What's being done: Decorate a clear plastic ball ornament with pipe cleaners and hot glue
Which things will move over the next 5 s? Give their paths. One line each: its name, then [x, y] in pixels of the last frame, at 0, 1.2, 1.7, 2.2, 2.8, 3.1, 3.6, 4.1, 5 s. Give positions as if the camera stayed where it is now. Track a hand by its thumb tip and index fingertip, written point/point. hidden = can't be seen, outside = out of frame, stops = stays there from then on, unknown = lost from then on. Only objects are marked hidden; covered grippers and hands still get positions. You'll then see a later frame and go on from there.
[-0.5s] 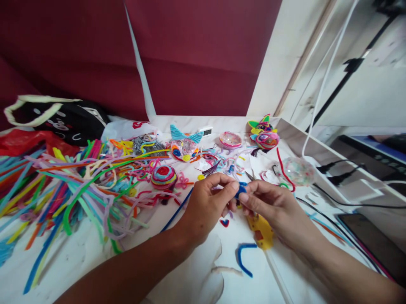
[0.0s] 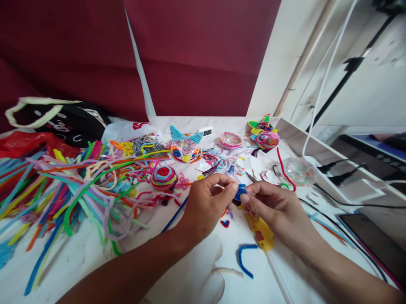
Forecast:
blue pipe cleaner coil: [240, 193] [241, 196] [241, 198] [240, 200] [241, 199] [243, 196] [241, 197] [242, 196] [227, 207]
left hand: [241, 185]/[237, 190] [234, 191]/[236, 199] [234, 193]/[236, 201] [232, 198]/[235, 206] [239, 191]/[241, 201] [242, 196]/[239, 202] [236, 196]/[239, 202] [239, 192]/[239, 199] [223, 205]/[228, 208]
right hand: [241, 197]/[243, 202] [244, 198]/[245, 201] [246, 201]/[248, 194] [247, 204]/[241, 199] [245, 199]/[243, 200] [245, 195]/[243, 197] [242, 196]/[242, 198] [242, 195]/[244, 195] [228, 208]/[230, 208]

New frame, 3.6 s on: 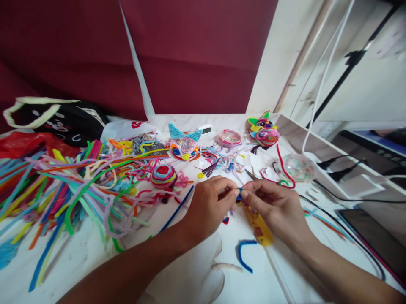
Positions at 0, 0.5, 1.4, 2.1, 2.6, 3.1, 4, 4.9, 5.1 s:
blue pipe cleaner coil: [240, 194] [240, 193] [226, 204] stops
left hand: [235, 193]/[238, 199] [238, 189]/[238, 196] [222, 202]/[227, 205] [224, 207]/[229, 208] [222, 209]/[228, 208] [222, 208]/[227, 211] [222, 206]/[228, 208] stops
right hand: [240, 193]/[241, 195] [240, 192]/[242, 192] [227, 205]/[229, 205] [229, 208]/[230, 209] [228, 208]/[230, 213] [228, 208]/[228, 215] [228, 205]/[227, 216] [228, 203]/[226, 212] [228, 203]/[227, 212]

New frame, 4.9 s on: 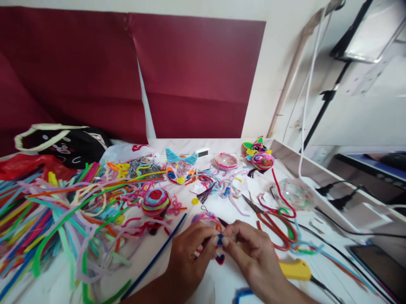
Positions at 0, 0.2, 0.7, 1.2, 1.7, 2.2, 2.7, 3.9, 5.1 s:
blue pipe cleaner coil: [220, 240] [220, 240] [218, 239] [218, 243] [219, 243] [221, 236] [218, 232] [218, 230] [228, 221]
clear ball ornament with orange and pink trim: [206, 222] [206, 222] [206, 222] [206, 222] [206, 222] [206, 222] [206, 222] [206, 222] [209, 232]
left hand: [216, 238]/[222, 240] [215, 239]/[222, 240] [214, 239]/[220, 242] [213, 242]/[218, 241] [214, 242]/[222, 243] [217, 238]/[220, 243] [213, 233]/[214, 242] [214, 232]/[215, 237] [212, 254]/[204, 214]
right hand: [222, 237]/[220, 248] [221, 237]/[221, 248] [222, 237]/[222, 247] [223, 242]/[222, 249] [223, 239]/[222, 249] [223, 237]/[224, 238] [225, 238]/[221, 228] [224, 236]/[223, 231] [230, 222]/[233, 229]

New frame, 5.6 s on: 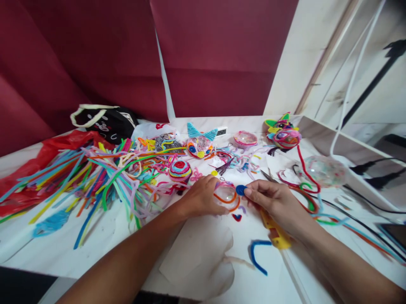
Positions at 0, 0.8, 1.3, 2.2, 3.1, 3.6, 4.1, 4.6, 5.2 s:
blue pipe cleaner coil: [241, 190] [243, 192] [233, 205] [237, 197] [237, 201] stops
clear ball ornament with orange and pink trim: [226, 195] [233, 198] [234, 194] [233, 200] [234, 201] [238, 202] stops
left hand: [228, 213]/[220, 190] [236, 216]/[233, 184] [232, 205]/[233, 183] [230, 198]/[235, 183] [242, 203]/[234, 190] [241, 201]/[234, 189] [240, 205]/[235, 190] [234, 187]/[236, 190] [238, 204]/[236, 192]
right hand: [240, 190]/[246, 198] [244, 191]/[248, 201] [239, 211]/[233, 216] [240, 198]/[244, 210] [240, 204]/[246, 212] [245, 197]/[246, 179] [239, 205]/[240, 183] stops

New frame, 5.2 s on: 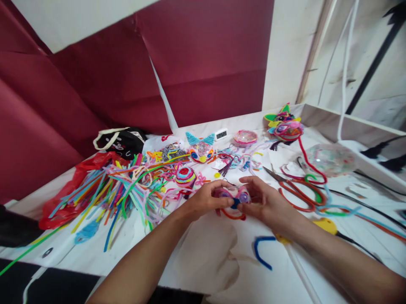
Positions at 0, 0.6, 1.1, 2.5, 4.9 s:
yellow hot glue gun: [321, 226] [321, 226] [321, 226] [288, 222] hidden
left hand: [235, 203]/[235, 191] [236, 203]/[234, 191] [238, 205]/[234, 192] [234, 196]/[230, 184] [232, 194]/[230, 185]
right hand: [239, 205]/[239, 183] [239, 202]/[238, 184] [240, 202]/[239, 180] [284, 245]/[283, 229] unknown

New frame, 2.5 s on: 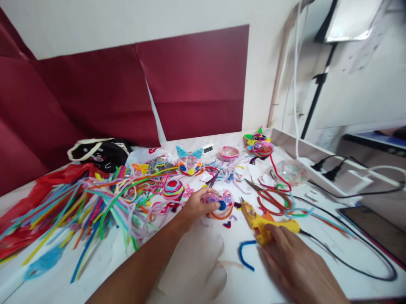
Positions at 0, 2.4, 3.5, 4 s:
yellow hot glue gun: [266, 225] hidden [281, 228] [281, 228]

